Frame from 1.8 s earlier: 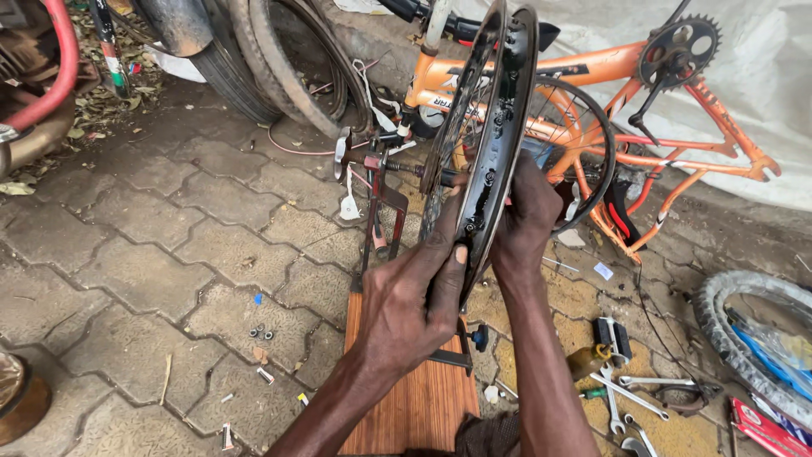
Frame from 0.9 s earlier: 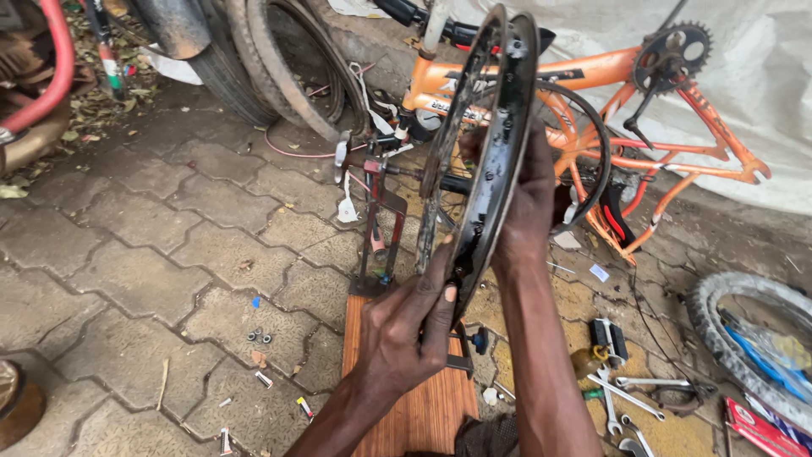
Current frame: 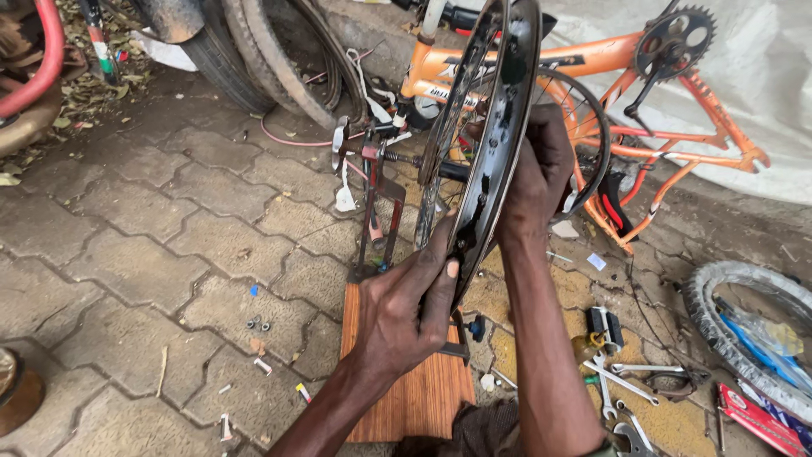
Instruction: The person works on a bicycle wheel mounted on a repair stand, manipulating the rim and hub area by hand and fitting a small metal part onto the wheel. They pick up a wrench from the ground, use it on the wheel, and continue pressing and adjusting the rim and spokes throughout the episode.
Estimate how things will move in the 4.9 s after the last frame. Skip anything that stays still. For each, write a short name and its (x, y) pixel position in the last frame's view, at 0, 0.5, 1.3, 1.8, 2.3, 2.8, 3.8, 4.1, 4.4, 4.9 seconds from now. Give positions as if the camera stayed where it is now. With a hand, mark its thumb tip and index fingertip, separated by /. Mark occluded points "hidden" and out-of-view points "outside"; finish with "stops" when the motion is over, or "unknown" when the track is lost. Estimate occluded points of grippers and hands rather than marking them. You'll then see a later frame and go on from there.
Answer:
left hand: (443, 264)/(444, 211) (465, 254)/(441, 187) (455, 254)/(445, 202) (458, 255)/(454, 207) (465, 256)/(462, 203) (466, 258)/(454, 212) (470, 250)/(454, 218) (466, 257)/(452, 215) (467, 259)/(456, 220) (471, 256)/(452, 263)
right hand: (511, 122)/(506, 121) (514, 152)/(553, 128) (471, 149)/(507, 169) (486, 167)/(497, 148) (492, 176)/(495, 159) (476, 183)/(503, 163) (492, 188)/(504, 181) (491, 196)/(495, 175) (520, 165)/(487, 158) (468, 167)/(513, 198)

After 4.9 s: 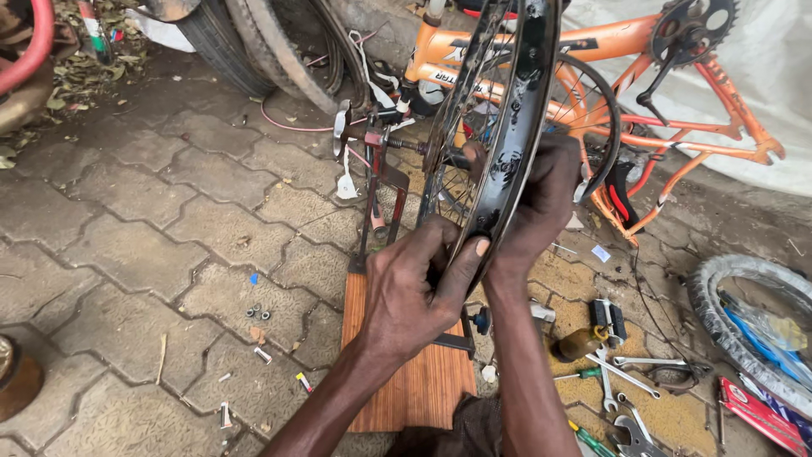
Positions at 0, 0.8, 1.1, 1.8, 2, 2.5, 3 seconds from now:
black bicycle wheel: (490, 137) (490, 160) (482, 162) (488, 166) stops
small round metal spoke key: hidden (541, 226) (504, 343) (434, 389) stops
left hand: (475, 243)/(455, 251) (449, 255)/(447, 253) (383, 241)/(405, 263) (476, 266)/(449, 255) (486, 269)/(450, 268) (484, 269)/(449, 276) (471, 273)/(440, 280)
right hand: (474, 152)/(519, 185) (519, 237)/(533, 240) (489, 350)/(498, 350) (416, 389)/(429, 384) (417, 387)/(430, 385) (413, 387)/(426, 385) (410, 388)/(423, 381)

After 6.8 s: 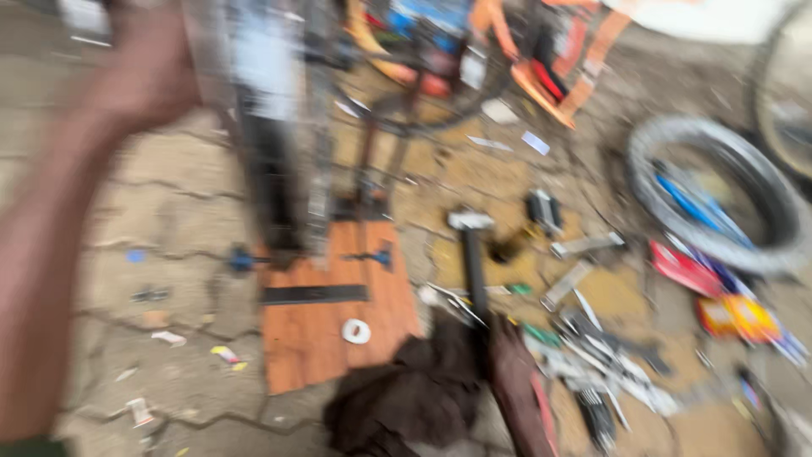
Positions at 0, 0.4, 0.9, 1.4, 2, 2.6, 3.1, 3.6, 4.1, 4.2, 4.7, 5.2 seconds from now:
black bicycle wheel: (279, 70) (334, 46) stops
shiny open-ended wrench: hidden (470, 310) (470, 327) (482, 324) (582, 255) (528, 292) (553, 286) (557, 257) (562, 226) (539, 242) (494, 271) (470, 288)
long flat grey spanner: hidden hidden hidden hidden (543, 358) (572, 390) (570, 384) (567, 250) (141, 190) (199, 168) (236, 165) (240, 133)
dark brown rag: (409, 391) (409, 391) (409, 391) (409, 391) (443, 324) (426, 343) (410, 374) (379, 360) stops
left hand: (213, 63)/(217, 35) (244, 27)/(269, 34) outside (187, 182)/(185, 170) (201, 218)/(231, 225) (458, 375)/(472, 323) (409, 378)/(401, 330) (477, 372)/(490, 336) (198, 170)/(213, 142) (243, 172)/(242, 123) (274, 152)/(284, 146) (305, 78)/(311, 117)
right hand: (488, 323)/(489, 288) (468, 331)/(477, 295) (470, 319)/(469, 303) (477, 322)/(463, 296) (543, 300)/(555, 288) (519, 322)/(530, 304) (541, 319)/(541, 302) (577, 232)/(551, 219) (551, 232)/(530, 221) (528, 249)/(508, 242) (483, 277)/(467, 274) (456, 294)/(445, 295)

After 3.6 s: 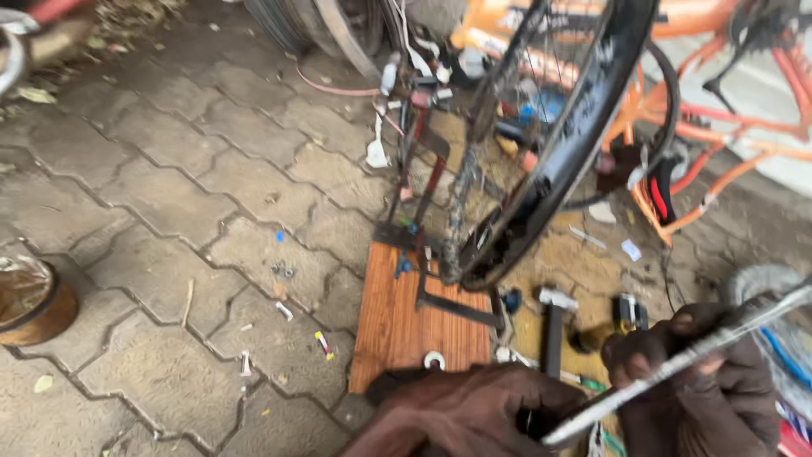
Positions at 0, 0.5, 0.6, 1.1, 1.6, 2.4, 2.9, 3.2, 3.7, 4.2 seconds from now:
shiny open-ended wrench: (644, 371) (657, 342) (623, 350) (566, 364) (534, 372) (567, 306) (539, 197) (544, 206) (554, 223) (562, 214)
long flat grey spanner: (679, 364) (364, 200) (396, 195) (415, 200) (437, 179) (416, 207) (411, 211) (413, 214) stops
left hand: (555, 454)/(570, 424) (377, 194)/(388, 175) (399, 204)/(407, 166) (425, 196)/(430, 193) (472, 147)/(464, 177) (433, 183)/(435, 178) (427, 186)/(429, 178) (463, 167)/(439, 183) (488, 202)/(458, 183) (478, 210)/(444, 180)
right hand: (700, 349)/(672, 329) (643, 343)/(622, 326) (610, 353)/(590, 340) (553, 365)/(536, 357) (519, 374)/(505, 370) (560, 320)/(546, 306) (534, 207)/(543, 176) (534, 197)/(527, 173) (550, 228)/(547, 214) (585, 226)/(575, 225)

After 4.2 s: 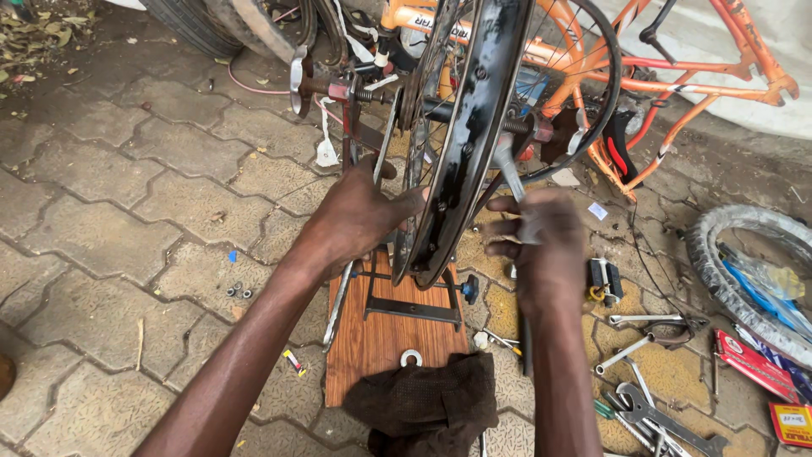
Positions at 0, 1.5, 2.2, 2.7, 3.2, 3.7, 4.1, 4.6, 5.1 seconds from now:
black bicycle wheel: (459, 114) (468, 118) (478, 121) (482, 124) (491, 127) (487, 115) (484, 110) (489, 118) (469, 124)
shiny open-ended wrench: (515, 188) hidden hidden hidden hidden hidden (646, 52) (519, 252) (534, 293)
long flat grey spanner: (363, 216) (371, 219) (376, 222) (379, 226) (392, 234) (390, 226) (340, 212) (284, 268) (292, 311)
left hand: (429, 197)/(393, 170) (442, 197)/(417, 200) (443, 200)/(406, 200) (441, 205)/(417, 215) (443, 211)/(417, 214) (447, 200)/(416, 198) (382, 180)/(382, 189) (320, 222)/(322, 235) (322, 281)/(301, 277)
right hand: (540, 196)/(530, 197) (483, 188)/(483, 169) (522, 135)/(516, 151) (509, 138)/(520, 153) (552, 49)/(562, 59) (534, 25)/(529, 47) (602, 35)/(590, 43) (512, 261)/(473, 235) (517, 287)/(510, 272)

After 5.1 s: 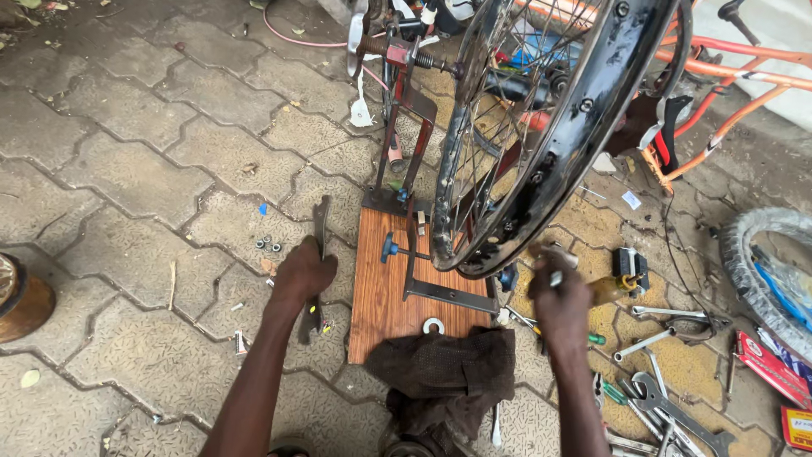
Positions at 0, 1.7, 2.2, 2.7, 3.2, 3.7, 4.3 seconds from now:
shiny open-ended wrench: (556, 277) (545, 262) (644, 134) (645, 119) (646, 104) (647, 88) hidden
left hand: (344, 242)/(322, 237) (480, 36)/(468, 23) (473, 54)/(485, 32) (476, 44)/(483, 31) (464, 49)/(478, 42) (448, 61)/(478, 45) (444, 56)/(469, 51)
right hand: (539, 268)/(534, 253) (538, 222)/(526, 205) (741, 45)/(692, 73) unknown

